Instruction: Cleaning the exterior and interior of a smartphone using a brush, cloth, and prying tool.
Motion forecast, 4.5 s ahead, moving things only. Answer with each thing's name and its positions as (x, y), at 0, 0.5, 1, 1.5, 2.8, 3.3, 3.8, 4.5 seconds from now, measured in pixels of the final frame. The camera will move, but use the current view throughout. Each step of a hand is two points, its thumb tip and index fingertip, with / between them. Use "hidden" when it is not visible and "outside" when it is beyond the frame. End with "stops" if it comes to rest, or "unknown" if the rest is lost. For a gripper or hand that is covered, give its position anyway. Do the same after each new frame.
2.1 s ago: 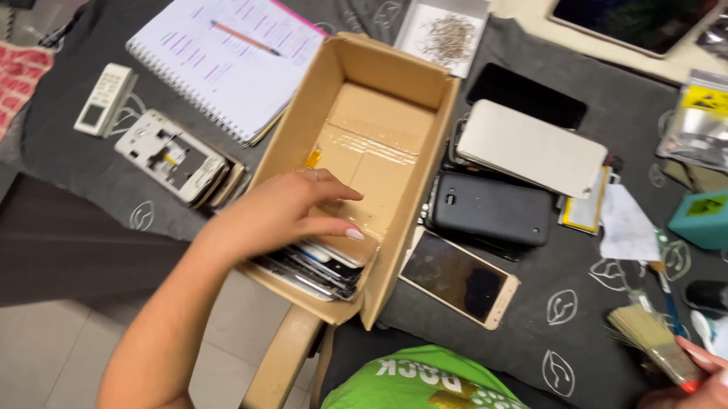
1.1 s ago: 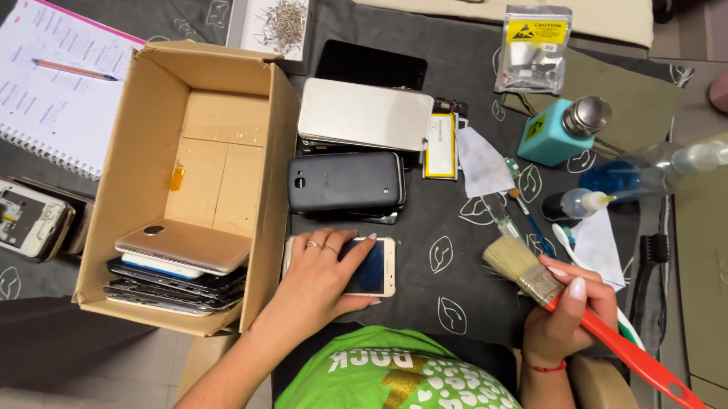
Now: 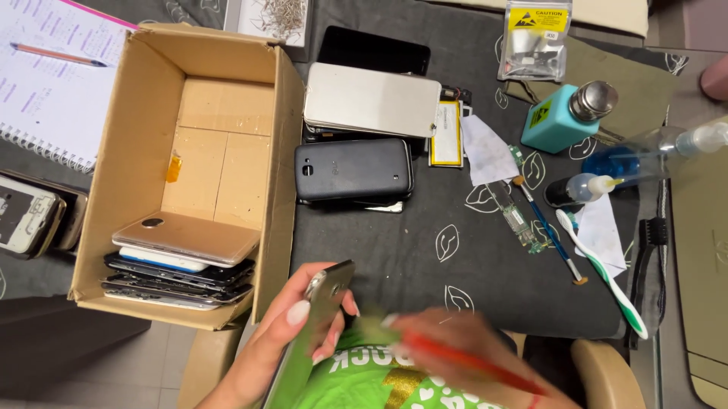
gold smartphone with black screen: (312, 332) (284, 331) (266, 341) (244, 346) (287, 331) (296, 327) (366, 314) (412, 268)
red-handled paintbrush: (438, 350) (438, 319) (379, 329) (380, 295) (462, 328) (532, 287) (548, 295) (575, 265)
left hand: (307, 305)/(345, 275) (264, 319)/(314, 271) (239, 344)/(298, 279) (208, 348)/(275, 280) (267, 338)/(318, 271) (291, 324)/(322, 271) (395, 336)/(390, 269) (452, 301)/(430, 231)
right hand: (397, 352)/(390, 325) (395, 328)/(392, 302) (342, 340)/(335, 314) (346, 281)/(341, 253) (420, 323)/(410, 308) (481, 283)/(498, 308) (505, 287)/(529, 315) (539, 236)/(531, 263)

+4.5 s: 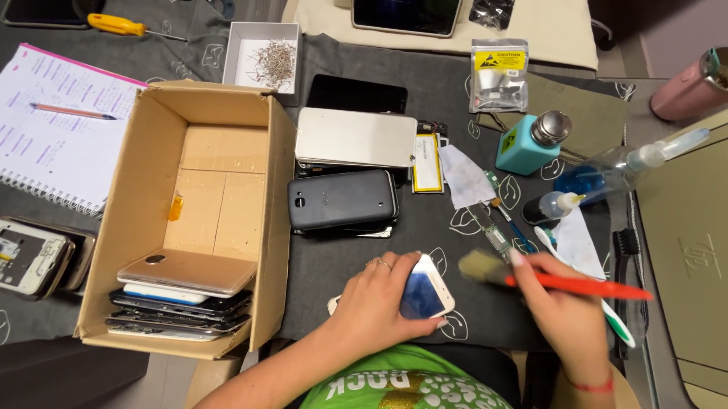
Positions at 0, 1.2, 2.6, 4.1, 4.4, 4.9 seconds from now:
gold smartphone with black screen: (404, 294) (435, 270) (441, 265) stops
red-handled paintbrush: (552, 281) (552, 328) (564, 291) (506, 259) stops
white folded cloth: (576, 243) (576, 243) (576, 243) (574, 233) (595, 243) (593, 240)
left hand: (442, 324)/(417, 258) (411, 302)/(399, 244) (409, 297)/(398, 259) (410, 306)/(399, 257) stops
right hand: (515, 256)/(513, 282) (509, 318)/(503, 320) (534, 282)/(568, 334) (585, 245)/(594, 253) (619, 249)/(615, 248) (610, 250)/(637, 236)

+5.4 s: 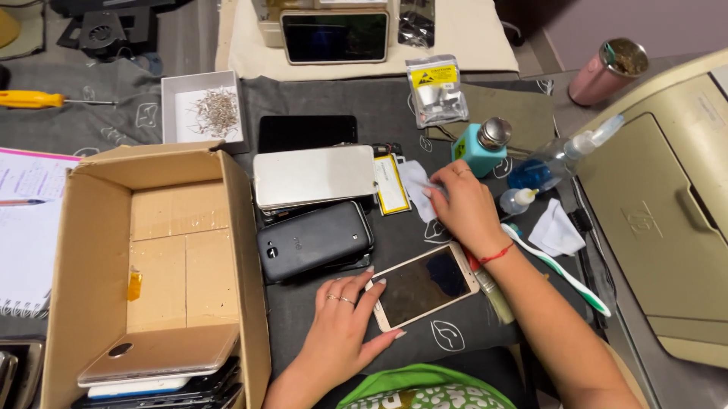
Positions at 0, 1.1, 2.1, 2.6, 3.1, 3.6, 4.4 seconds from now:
white wiping cloth: (419, 189) (421, 222) (464, 250) (424, 271) (402, 267) (443, 249) (404, 303)
right hand: (428, 191)/(434, 183) (437, 215)/(433, 206) (461, 245)/(469, 229) (415, 316)/(398, 288) (393, 307)/(376, 290) (433, 283)/(422, 257) (401, 354)/(385, 330)

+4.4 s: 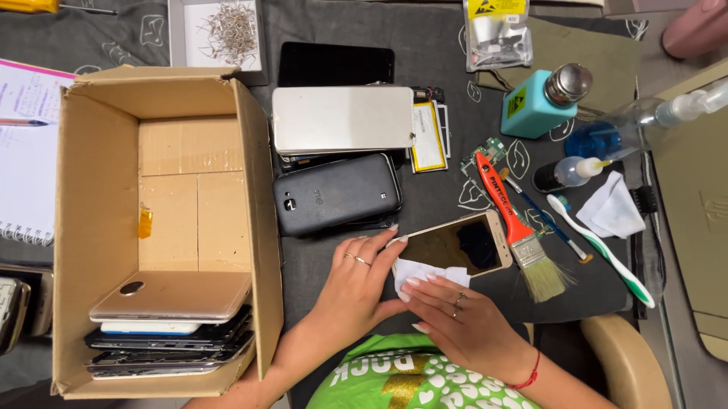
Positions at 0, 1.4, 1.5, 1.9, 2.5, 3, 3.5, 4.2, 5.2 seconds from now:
white wiping cloth: (428, 276) (429, 264) (428, 263) (465, 238) (482, 229) (436, 234) (429, 253) (431, 238) (424, 270)
left hand: (410, 304)/(402, 244) (411, 300)/(402, 245) (409, 297)/(402, 245) (416, 302)/(401, 248) (421, 296)/(398, 273) (419, 295)/(401, 256) (411, 294)/(394, 244) stops
right hand: (417, 325)/(402, 299) (400, 304)/(395, 280) (399, 301)/(396, 279) (450, 264)/(441, 253) (459, 257)/(450, 233) (417, 275)/(408, 250) (408, 301)/(398, 280) (410, 279)/(396, 255) (405, 312)/(394, 288)

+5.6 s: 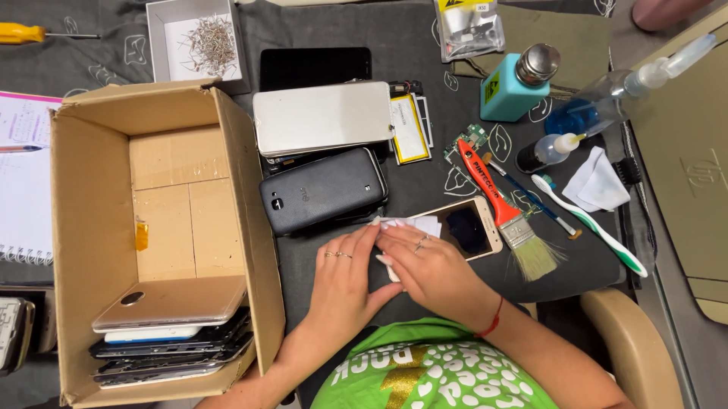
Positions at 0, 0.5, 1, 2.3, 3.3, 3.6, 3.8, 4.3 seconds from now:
white wiping cloth: (413, 228) (416, 260) (414, 235) (416, 240) (494, 210) (501, 236) (452, 256) (437, 261)
right hand: (389, 258)/(375, 241) (410, 297)/(396, 283) (396, 274)/(386, 261) (393, 278)/(385, 265) (471, 238)/(463, 215) (472, 267)/(475, 242) (426, 302)/(423, 269) (419, 301)/(410, 282)

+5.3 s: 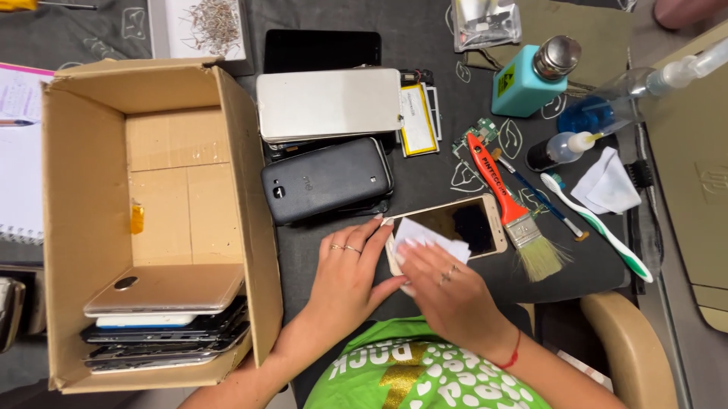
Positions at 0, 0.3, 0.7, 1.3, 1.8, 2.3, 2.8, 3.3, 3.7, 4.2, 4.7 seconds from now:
white wiping cloth: (429, 241) (444, 225) (451, 208) (483, 252) (494, 205) (414, 221) (413, 253) (421, 265) (458, 257) (487, 228) (451, 202)
left hand: (409, 278)/(388, 228) (411, 279)/(387, 227) (412, 280)/(388, 227) (413, 280)/(389, 227) (414, 281)/(389, 227) (395, 276)/(383, 223) (401, 275)/(387, 223) (406, 300)/(388, 224) (414, 285)/(388, 223) stops
right hand: (406, 284)/(399, 262) (412, 273)/(414, 240) (421, 252)/(420, 226) (471, 287)/(459, 268) (475, 234)/(472, 218) (375, 281)/(378, 237) (392, 303)/(383, 277) (407, 305)/(396, 287) (444, 296)/(432, 273) (483, 257)/(472, 245) (423, 238)/(423, 216)

